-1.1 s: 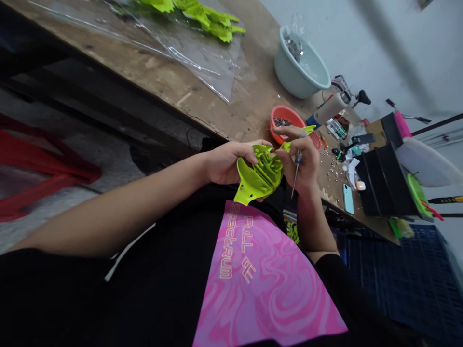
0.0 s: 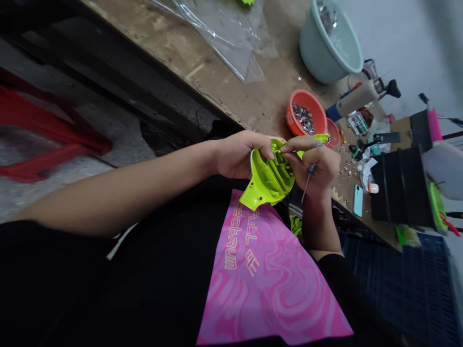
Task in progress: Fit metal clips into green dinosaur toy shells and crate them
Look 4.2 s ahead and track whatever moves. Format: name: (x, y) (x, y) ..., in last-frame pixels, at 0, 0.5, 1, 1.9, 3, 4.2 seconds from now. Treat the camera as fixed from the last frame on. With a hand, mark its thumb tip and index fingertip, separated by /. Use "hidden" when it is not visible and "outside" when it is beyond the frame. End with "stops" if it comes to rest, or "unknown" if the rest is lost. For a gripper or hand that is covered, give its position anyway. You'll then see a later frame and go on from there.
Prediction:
small blue-handled screwdriver: (310, 176) (300, 174) (284, 157) (266, 139) (286, 154) (291, 170)
green dinosaur toy shell: (272, 174) (269, 171) (264, 133) hidden (276, 150) (289, 155)
left hand: (272, 160)/(289, 155) (271, 158)/(281, 154) (267, 133)/(260, 122) unknown
right hand: (283, 155)/(300, 171) (275, 152)/(285, 163) unknown

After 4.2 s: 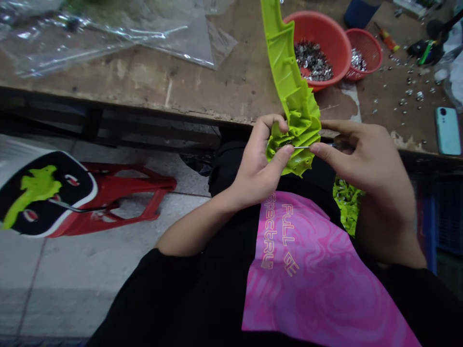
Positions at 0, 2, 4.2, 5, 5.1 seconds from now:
small blue-handled screwdriver: (310, 147) (308, 127) hidden hidden hidden
green dinosaur toy shell: (295, 137) (293, 147) hidden hidden hidden
left hand: (296, 152)/(289, 133) (295, 151)/(276, 134) outside outside outside
right hand: (299, 146)/(304, 128) (308, 126)/(308, 148) unknown

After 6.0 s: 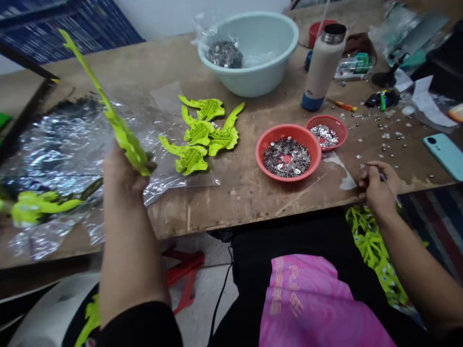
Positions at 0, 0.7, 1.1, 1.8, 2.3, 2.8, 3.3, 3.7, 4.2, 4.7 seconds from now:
small blue-handled screwdriver: (386, 182) (292, 151) (303, 140) (301, 138) (296, 141) (318, 128) (339, 109) (344, 106) (344, 106) (329, 119)
green dinosaur toy shell: (130, 145) (253, 108) (255, 109) (278, 136) (278, 136) (261, 123) (274, 132) (276, 134) (277, 135) (281, 140)
left hand: (126, 133)/(135, 142) (253, 130)/(232, 101) (267, 137)/(247, 101) (271, 145)/(277, 122) (274, 143)/(274, 125) (252, 123)/(251, 102) (270, 136)/(268, 110) (273, 137)/(274, 110) (275, 137)/(280, 113) (280, 140)/(286, 119)
right hand: (364, 167)/(364, 165) (286, 153)/(284, 151) (282, 134)/(293, 136) (289, 128)/(283, 138) (286, 126)/(280, 137) (314, 134)/(314, 130) (315, 113)/(318, 107) (319, 112)/(330, 106) (318, 112)/(336, 103) (308, 106)/(322, 114)

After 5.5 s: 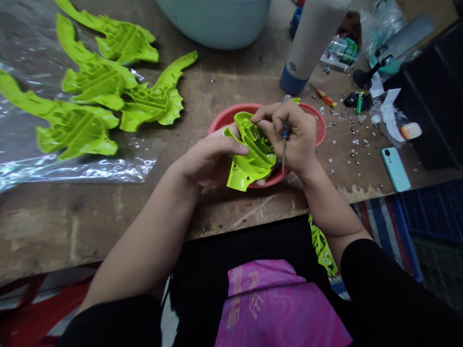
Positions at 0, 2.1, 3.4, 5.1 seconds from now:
small blue-handled screwdriver: (285, 140) (266, 129) (294, 91) hidden
green dinosaur toy shell: (251, 151) hidden (258, 134) hidden
green dinosaur toy shell: (153, 104) (153, 104) (153, 104) (119, 148)
right hand: (256, 120)/(273, 137) (258, 125)/(283, 132) (268, 109)/(267, 109) unknown

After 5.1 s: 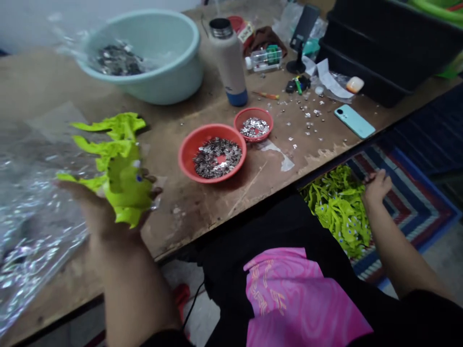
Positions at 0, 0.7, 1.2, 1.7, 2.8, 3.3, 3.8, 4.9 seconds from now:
small blue-handled screwdriver: hidden hidden (219, 148) (207, 135) (204, 155) (201, 136) hidden (210, 124)
green dinosaur toy shell: (127, 185) (157, 125) (158, 126) hidden (191, 141) (183, 141) (161, 134) (165, 142)
left hand: (83, 165)/(139, 161) (146, 139)/(119, 129) (143, 141)/(135, 122) unknown

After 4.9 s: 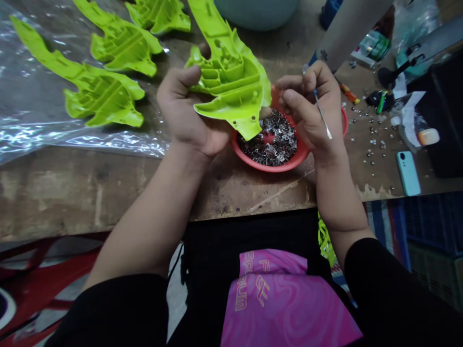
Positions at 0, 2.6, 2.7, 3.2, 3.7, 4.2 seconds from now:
small blue-handled screwdriver: (318, 103) hidden hidden (350, 108) (346, 95) (304, 112)
green dinosaur toy shell: (231, 85) (245, 102) (245, 102) (250, 108) (256, 129) (259, 140)
left hand: (199, 70)/(218, 49) (244, 95)/(242, 63) (245, 93)/(241, 64) (247, 94)/(248, 70) (246, 118)/(267, 98) (248, 122)/(274, 99)

